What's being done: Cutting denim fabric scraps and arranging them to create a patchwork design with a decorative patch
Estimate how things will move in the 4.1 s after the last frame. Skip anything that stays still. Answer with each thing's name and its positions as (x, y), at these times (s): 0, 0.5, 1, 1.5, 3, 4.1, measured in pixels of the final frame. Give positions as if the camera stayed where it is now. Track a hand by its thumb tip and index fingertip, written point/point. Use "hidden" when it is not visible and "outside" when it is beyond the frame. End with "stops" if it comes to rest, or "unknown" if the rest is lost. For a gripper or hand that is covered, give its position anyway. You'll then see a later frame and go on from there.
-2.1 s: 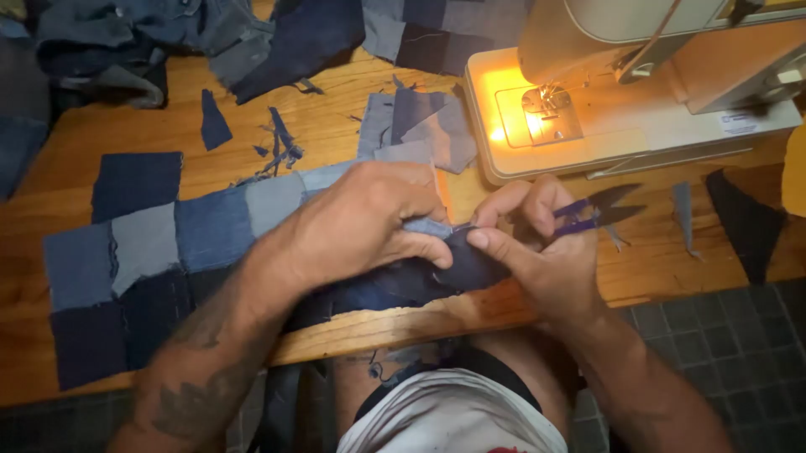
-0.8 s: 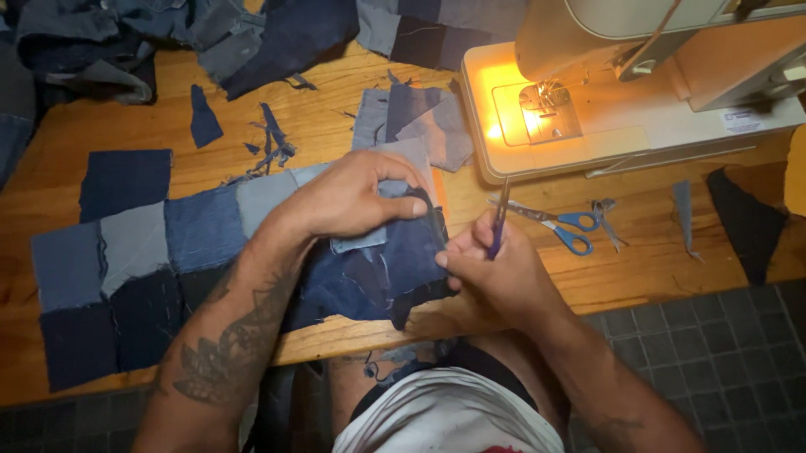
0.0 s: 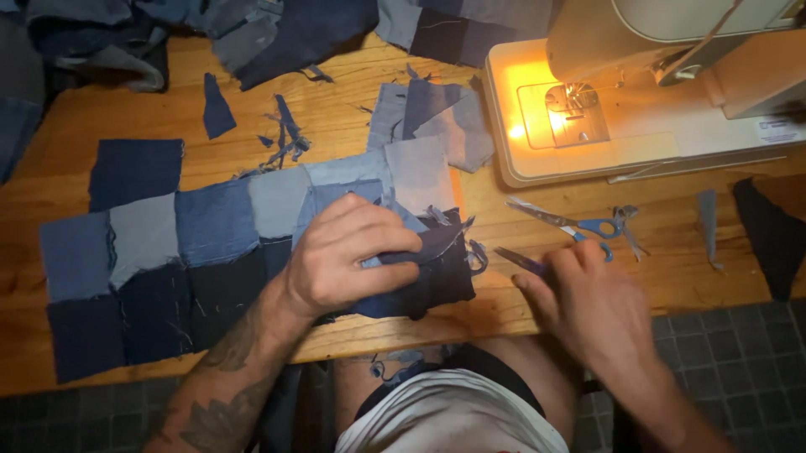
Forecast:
blue-handled scissors: (569, 225) (575, 229) (576, 224) (583, 332) (416, 289) (415, 277)
denim patchwork panel with tiger patch: (371, 233) (388, 211) (398, 181) (408, 219) stops
left hand: (414, 264)/(409, 270) (367, 182)/(350, 174) (375, 80)/(316, 101) (382, 222)/(379, 166) (386, 255)/(389, 188) (391, 268)/(383, 163)
right hand: (520, 280)/(550, 267) (601, 262)/(599, 221) (600, 259)/(597, 220) (602, 359)/(576, 311) (431, 329)/(407, 287) (425, 318)/(408, 287)

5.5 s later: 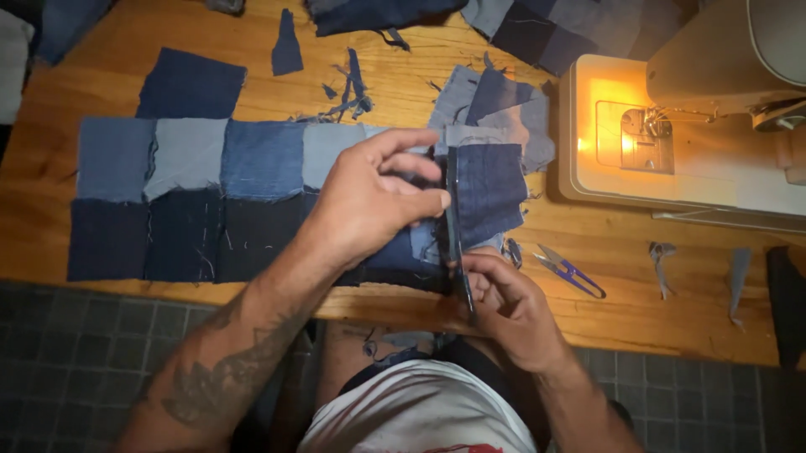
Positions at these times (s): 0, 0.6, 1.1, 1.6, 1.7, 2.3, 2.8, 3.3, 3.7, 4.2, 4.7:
blue-handled scissors: (458, 245) (465, 255) (467, 261) (461, 257) (467, 258) (470, 254) (469, 253) (478, 254) (563, 207) (548, 180) (546, 186)
denim patchwork panel with tiger patch: (472, 201) (471, 201) (471, 202) (463, 200) (464, 202) (462, 200) (458, 200) (458, 206) (466, 218) (481, 208) (478, 201)
left hand: (447, 201)/(438, 140) (459, 214)/(451, 224) (447, 223)/(454, 221) (446, 216)/(446, 221) (447, 225)/(448, 229) (450, 230)/(449, 233) (450, 245)/(446, 244) (434, 185)/(430, 176) (484, 150)/(479, 157) (494, 210)/(497, 181) (471, 179)/(487, 152)
right hand: (466, 298)/(453, 265) (469, 304)/(462, 264) (472, 300)/(460, 254) (457, 307)/(451, 263) (465, 303)/(455, 257) (474, 293)/(462, 258) (477, 293)/(466, 251) (483, 307)/(471, 265) (543, 249)/(544, 205) (547, 219)/(529, 176) (531, 224)/(531, 175)

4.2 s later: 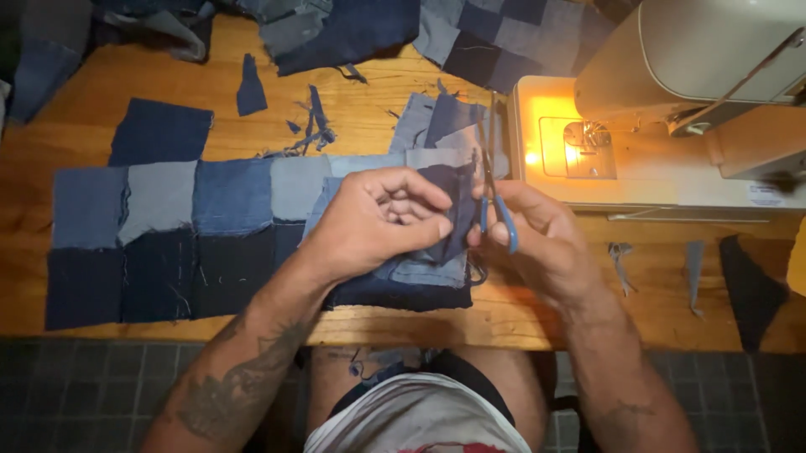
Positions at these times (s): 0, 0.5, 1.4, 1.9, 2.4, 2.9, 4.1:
blue-handled scissors: (494, 195) (494, 200) (441, 258) (447, 255) (456, 251) (456, 247) (454, 237)
denim patchwork panel with tiger patch: (435, 226) (434, 221) (429, 225) (424, 221) (419, 217) (412, 220) (414, 225)
left hand: (444, 228)/(446, 200) (424, 200)/(435, 174) (421, 219)/(428, 172) (426, 220)/(412, 183) (445, 236)/(427, 207) (442, 236)/(430, 211) (425, 205)/(420, 214)
right hand: (496, 232)/(478, 192) (483, 237)/(482, 191) (458, 291)/(434, 267) (459, 301)/(440, 263) (463, 285)/(445, 246) (467, 287)/(450, 250) (464, 282)/(447, 240)

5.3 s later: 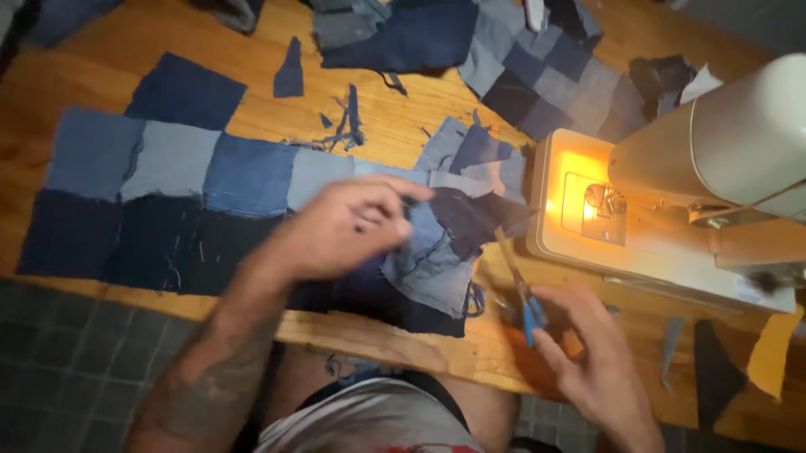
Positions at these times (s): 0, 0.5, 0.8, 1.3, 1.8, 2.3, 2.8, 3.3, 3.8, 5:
blue-handled scissors: (523, 293) (539, 287) hidden hidden hidden hidden hidden (607, 330) stops
denim patchwork panel with tiger patch: (431, 252) (431, 252) (435, 247) (454, 233) (456, 234) (426, 223) (419, 231) (387, 238) (377, 244) (360, 236)
left hand: (408, 224)/(396, 239) (456, 198)/(478, 183) (481, 215)/(478, 210) (490, 190)/(492, 185) (459, 221)/(447, 176) (323, 185)/(324, 213) (288, 158)/(278, 160) (241, 227)/(253, 237) (201, 247)/(232, 217) (400, 337)/(368, 361)
right hand: (537, 331)/(531, 293) (548, 316)/(554, 299) (512, 283)/(522, 259) (538, 216)/(503, 176) (556, 203)/(557, 194) (547, 293)/(545, 287) (601, 227)/(601, 232) (517, 341)/(497, 332) (509, 341)/(489, 334) (476, 259)/(479, 233)

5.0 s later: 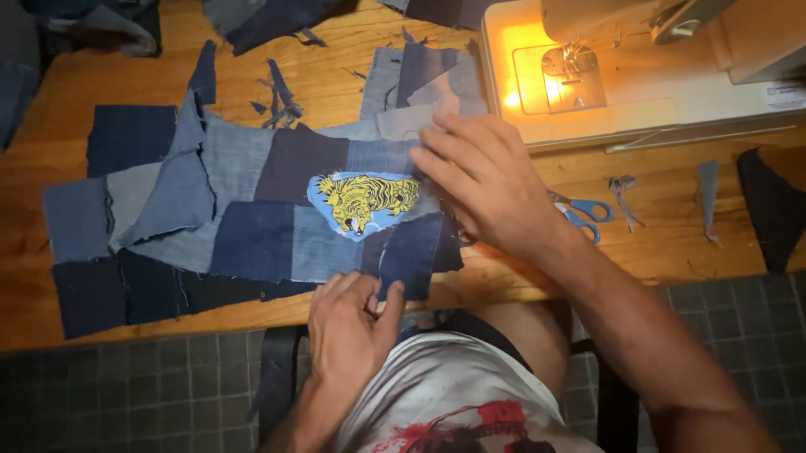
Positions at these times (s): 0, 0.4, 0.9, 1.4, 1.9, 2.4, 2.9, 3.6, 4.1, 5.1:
denim patchwork panel with tiger patch: (315, 205) (310, 205) (302, 188) (306, 219) (307, 218) (304, 218) (312, 217) (320, 218) (310, 199) (333, 208)
left hand: (396, 285)/(373, 317) (405, 294)/(378, 312) (421, 218)/(444, 200) (409, 193)/(392, 158) (374, 179)/(371, 160) (345, 156)/(367, 126) (347, 154)/(374, 153) (346, 162)/(331, 111) (323, 107)/(459, 92) (354, 227)/(309, 157)
right hand: (428, 183)/(415, 155) (460, 186)/(467, 208) (426, 233)/(442, 227) (422, 238)/(428, 240) (409, 254)/(419, 236) (400, 279)/(382, 254) (422, 251)/(422, 244) (418, 236)/(425, 226) (484, 226)/(477, 215) (538, 242)/(542, 224)

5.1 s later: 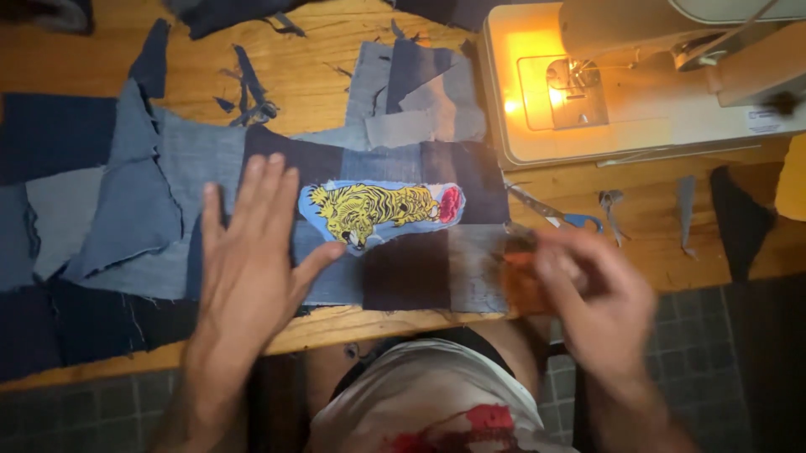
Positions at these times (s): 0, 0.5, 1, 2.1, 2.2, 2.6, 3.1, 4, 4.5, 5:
curled dark denim strip: (499, 275) (499, 275) (499, 275) (588, 257) (586, 252) (611, 253) (611, 253) (611, 253) (611, 253) hidden
left hand: (346, 250)/(293, 170) (326, 251)/(275, 183) (323, 250)/(276, 183) (322, 259)/(275, 193) (320, 257)/(273, 195) (441, 325)/(434, 292) (428, 300)/(424, 301) (444, 312)/(434, 316) (453, 310)/(448, 304) (436, 304)/(434, 294)

